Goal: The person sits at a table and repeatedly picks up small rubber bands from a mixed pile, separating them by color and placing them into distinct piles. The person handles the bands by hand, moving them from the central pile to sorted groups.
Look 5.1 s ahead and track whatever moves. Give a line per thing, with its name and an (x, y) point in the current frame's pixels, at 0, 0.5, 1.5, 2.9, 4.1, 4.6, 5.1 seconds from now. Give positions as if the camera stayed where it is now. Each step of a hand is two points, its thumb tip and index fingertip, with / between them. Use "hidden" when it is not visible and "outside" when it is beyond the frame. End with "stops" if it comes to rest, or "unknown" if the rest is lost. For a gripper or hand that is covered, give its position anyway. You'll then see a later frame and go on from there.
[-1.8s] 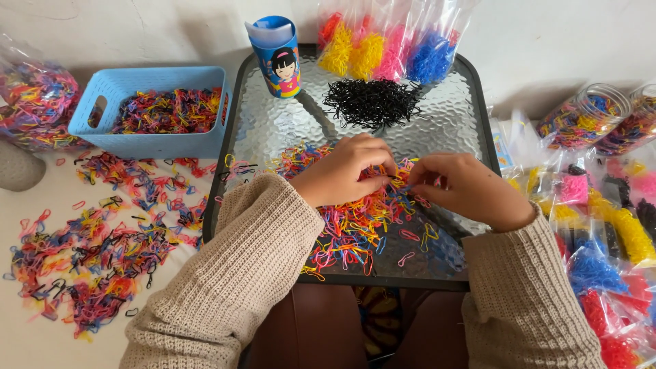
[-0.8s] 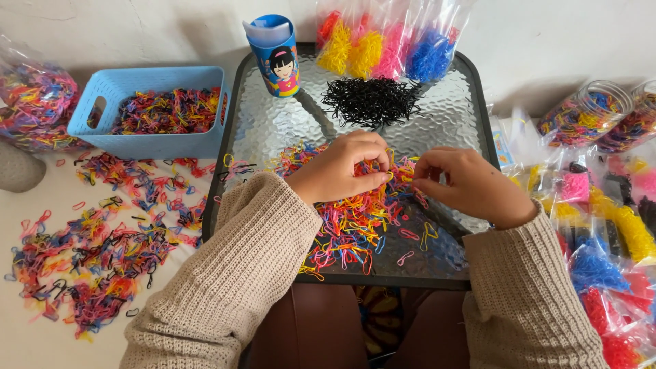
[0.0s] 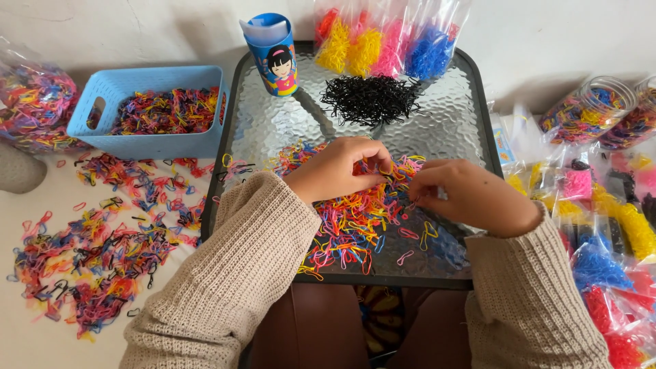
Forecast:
small black rubber band: hidden (390, 175) (420, 133) hidden hidden hidden hidden
left hand: (386, 180)/(386, 173) (385, 177)/(387, 169) (375, 166)/(376, 168) (339, 147)/(337, 143) (340, 146)/(345, 147) (330, 143)/(339, 146) (340, 165)/(344, 165)
right hand: (417, 201)/(418, 201) (403, 198)/(403, 192) (425, 140)/(425, 132) (365, 159)/(361, 157) (376, 122)/(365, 120) (380, 174)/(366, 176) (364, 192)/(359, 186)

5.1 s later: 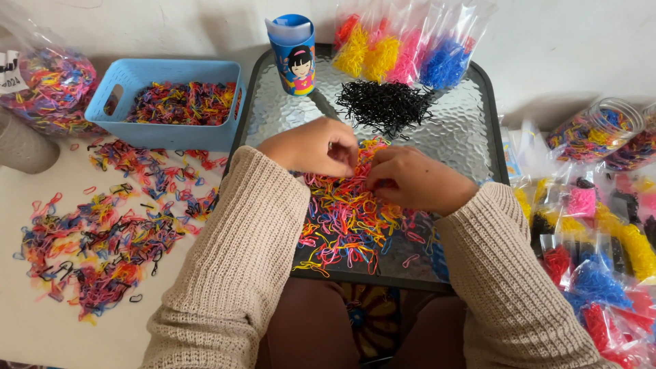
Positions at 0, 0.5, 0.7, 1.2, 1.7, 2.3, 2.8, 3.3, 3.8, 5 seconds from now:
left hand: (354, 166)/(358, 167) (350, 202)/(360, 190) (358, 188)/(362, 185) (356, 173)/(357, 172) (377, 163)/(367, 160) (366, 167)/(364, 170) (358, 180)/(358, 171) (357, 179)/(356, 175) (360, 167)/(351, 170) (356, 157)/(355, 157)
right hand: (375, 194)/(371, 188) (383, 164)/(378, 168) (385, 155)/(384, 165) (383, 161)/(381, 164) (379, 155)/(378, 156) (379, 166)/(376, 160) (383, 169)/(380, 173) (377, 171)/(377, 170) (392, 149)/(387, 142) (382, 169)/(371, 170)

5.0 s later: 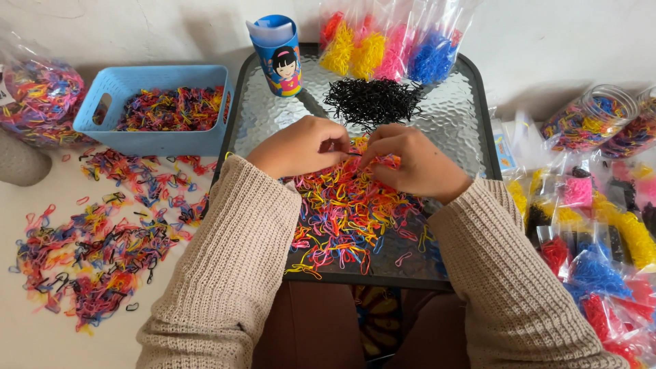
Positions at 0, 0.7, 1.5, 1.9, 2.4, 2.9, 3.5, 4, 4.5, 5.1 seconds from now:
small black rubber band: (354, 155) (344, 125) hidden hidden hidden hidden hidden hidden hidden hidden
left hand: (346, 156)/(345, 156) (343, 130)/(349, 121) (348, 186)/(349, 177) (347, 180)/(357, 170) (356, 181)/(352, 177) (354, 152)/(350, 155) (346, 143)/(347, 142) (350, 140)/(355, 132) (356, 157)/(356, 155) (353, 152)/(357, 150)
right hand: (373, 166)/(361, 168) (364, 175)/(362, 164) (384, 161)/(376, 163) (372, 165)/(369, 161) (392, 122)/(391, 107) (396, 134)/(385, 131) (409, 135)/(390, 135) (410, 129)/(385, 124) (402, 137)/(374, 129) (402, 143)/(377, 131)

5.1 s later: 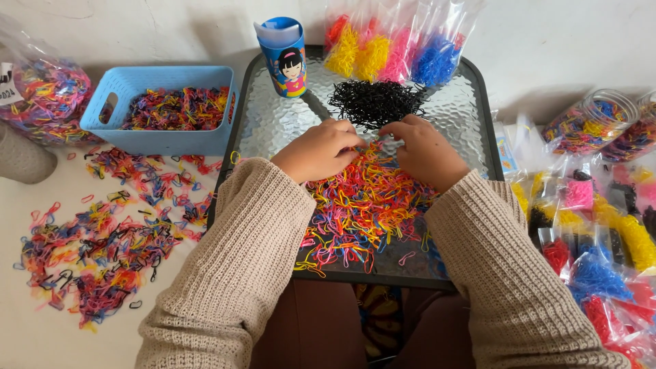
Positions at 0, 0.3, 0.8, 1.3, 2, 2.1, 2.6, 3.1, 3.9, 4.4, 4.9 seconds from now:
left hand: (357, 152)/(361, 150) (360, 150)/(365, 140) (344, 131)/(356, 121) (353, 140)/(361, 135) (372, 139)/(372, 129) (355, 130)/(364, 121) (329, 144)/(343, 140) (328, 144)/(343, 147) (339, 161)/(338, 154) (326, 154)/(332, 152) (328, 153)/(327, 154)
right hand: (405, 143)/(380, 132) (406, 141)/(381, 127) (411, 142)/(387, 147) (412, 137)/(385, 143) (417, 139)/(394, 149) (418, 130)/(396, 130) (392, 153)/(377, 157) (384, 145)/(355, 141) (368, 154)/(357, 155) (349, 163)/(343, 153) (337, 161)/(339, 157)

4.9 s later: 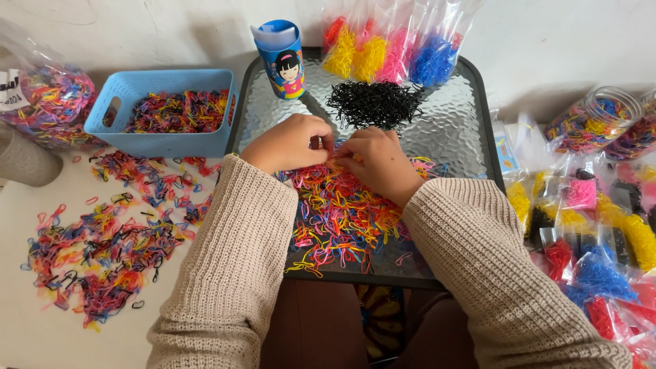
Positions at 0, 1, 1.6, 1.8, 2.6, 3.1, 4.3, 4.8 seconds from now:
left hand: (329, 154)/(328, 155) (335, 160)/(334, 159) (339, 149)/(348, 147) (338, 148)/(357, 149) (297, 140)/(308, 137) (319, 194)/(333, 146) (318, 153)/(335, 148) (330, 151)/(338, 141)
right hand: (338, 163)/(341, 158) (384, 109)/(383, 110) (390, 133)/(373, 131) (389, 129)/(370, 125) (384, 147)/(366, 146) (321, 216)/(334, 152) (354, 172)/(354, 166) (350, 169)/(349, 163)

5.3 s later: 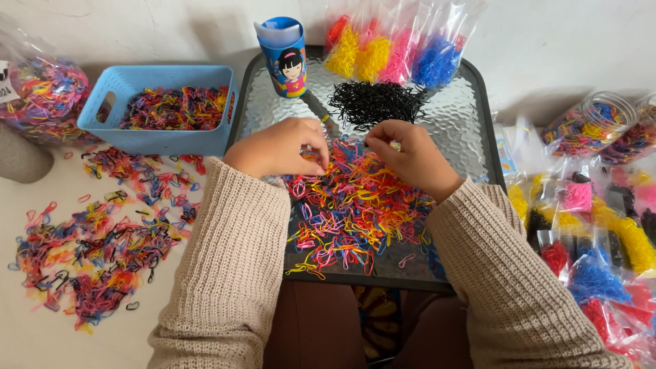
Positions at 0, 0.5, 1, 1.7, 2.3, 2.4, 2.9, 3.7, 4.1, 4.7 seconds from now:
left hand: (323, 174)/(325, 164) (328, 186)/(328, 181) (332, 166)/(332, 166) (354, 155)/(358, 146) (361, 152)/(362, 147) (362, 150)/(362, 145) (356, 137)/(355, 135) (333, 127)/(337, 123) (334, 136)/(343, 138) (311, 125)/(322, 123)
right hand: (374, 141)/(366, 143) (371, 142)/(370, 148) (370, 153)/(363, 148) (367, 153)/(364, 148) (368, 148)/(369, 145) (367, 149)/(368, 145) (373, 135)/(374, 136) (404, 141)/(398, 135) (384, 139)/(368, 136) (376, 143)/(357, 142)

